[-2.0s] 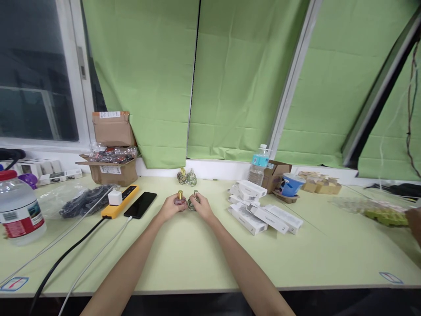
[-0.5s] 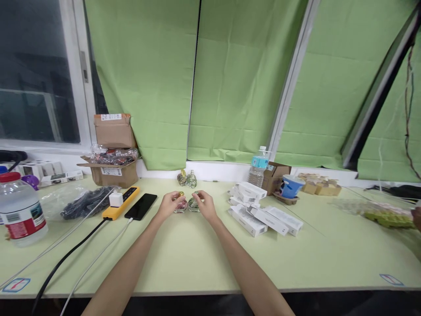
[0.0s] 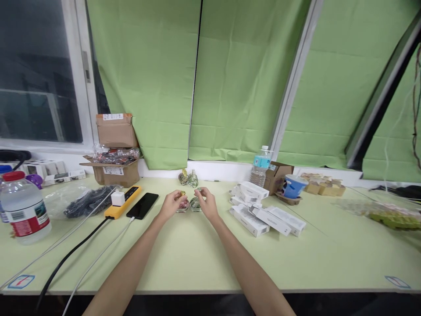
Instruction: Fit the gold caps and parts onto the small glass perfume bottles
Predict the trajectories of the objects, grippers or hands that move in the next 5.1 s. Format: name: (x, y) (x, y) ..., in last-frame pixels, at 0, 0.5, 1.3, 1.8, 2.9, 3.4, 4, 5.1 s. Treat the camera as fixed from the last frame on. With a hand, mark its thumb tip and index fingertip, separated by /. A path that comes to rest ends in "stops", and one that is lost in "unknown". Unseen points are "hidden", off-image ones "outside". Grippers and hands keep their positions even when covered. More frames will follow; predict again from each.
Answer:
left hand: (187, 197)/(186, 197) (187, 197)/(186, 196) (187, 197)/(186, 193) (187, 196)/(187, 192) (185, 192)/(184, 187) (184, 191)/(183, 187) (184, 191)/(182, 187) (185, 193)/(186, 190)

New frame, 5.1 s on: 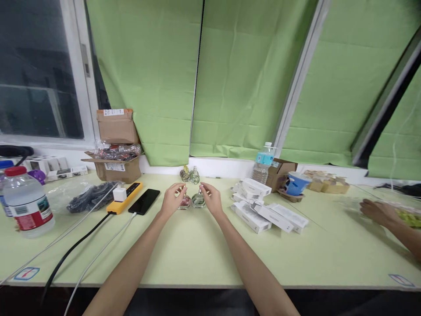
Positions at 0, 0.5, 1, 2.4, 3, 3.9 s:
gold spray cap: (183, 187) (183, 188) (182, 187) (173, 189) (172, 193) (175, 198)
silver spray cap: (201, 187) (201, 187) (201, 186) (202, 187) (203, 189) (205, 197)
left hand: (186, 190)/(188, 186) (186, 193)/(187, 185) (187, 191)/(186, 185) (174, 186)/(173, 188) (173, 187)/(172, 191) (175, 201)/(176, 193)
right hand: (203, 187)/(199, 184) (202, 188)/(200, 185) (199, 190)/(200, 183) (199, 190)/(202, 183) (203, 187)/(202, 195) (205, 195)/(203, 198)

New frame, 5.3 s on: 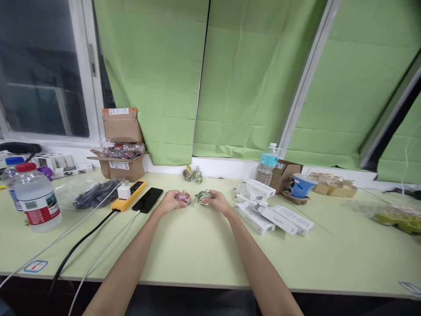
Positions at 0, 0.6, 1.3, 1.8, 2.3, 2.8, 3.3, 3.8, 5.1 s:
pink glass perfume bottle: hidden (182, 189) (195, 203) (202, 204) (203, 204) (206, 203) (208, 199) (208, 197) (205, 197)
gold spray cap: hidden (179, 200) (179, 200) (179, 200) (179, 200) (182, 199) (185, 199) (187, 199) (177, 196)
silver spray cap: (197, 199) (197, 199) (197, 199) (197, 199) (197, 199) (197, 199) (197, 199) (197, 199) (179, 196)
right hand: (203, 202)/(204, 197) (207, 199)/(209, 197) (207, 202)/(206, 198) (210, 203)/(206, 202) (206, 212)/(200, 201) (207, 208)/(206, 200) (207, 201)/(210, 194) (206, 201)/(210, 193) (203, 199)/(207, 190)

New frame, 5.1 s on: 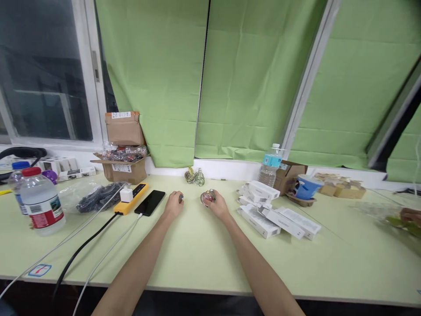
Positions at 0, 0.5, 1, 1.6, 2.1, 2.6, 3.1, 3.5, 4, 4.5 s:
green glass perfume bottle: (209, 194) (214, 194) (203, 197) (195, 203) (194, 203) (199, 209) stops
left hand: (181, 202)/(184, 198) (181, 199)/(183, 192) (199, 206)/(202, 194) (202, 211)/(199, 197) (197, 207)/(195, 200) (204, 210)/(202, 208) stops
right hand: (205, 201)/(210, 192) (211, 200)/(217, 190) (202, 207)/(201, 196) (202, 211)/(198, 201) (205, 203)/(206, 200) (204, 197)/(200, 190) (208, 199)/(199, 192) stops

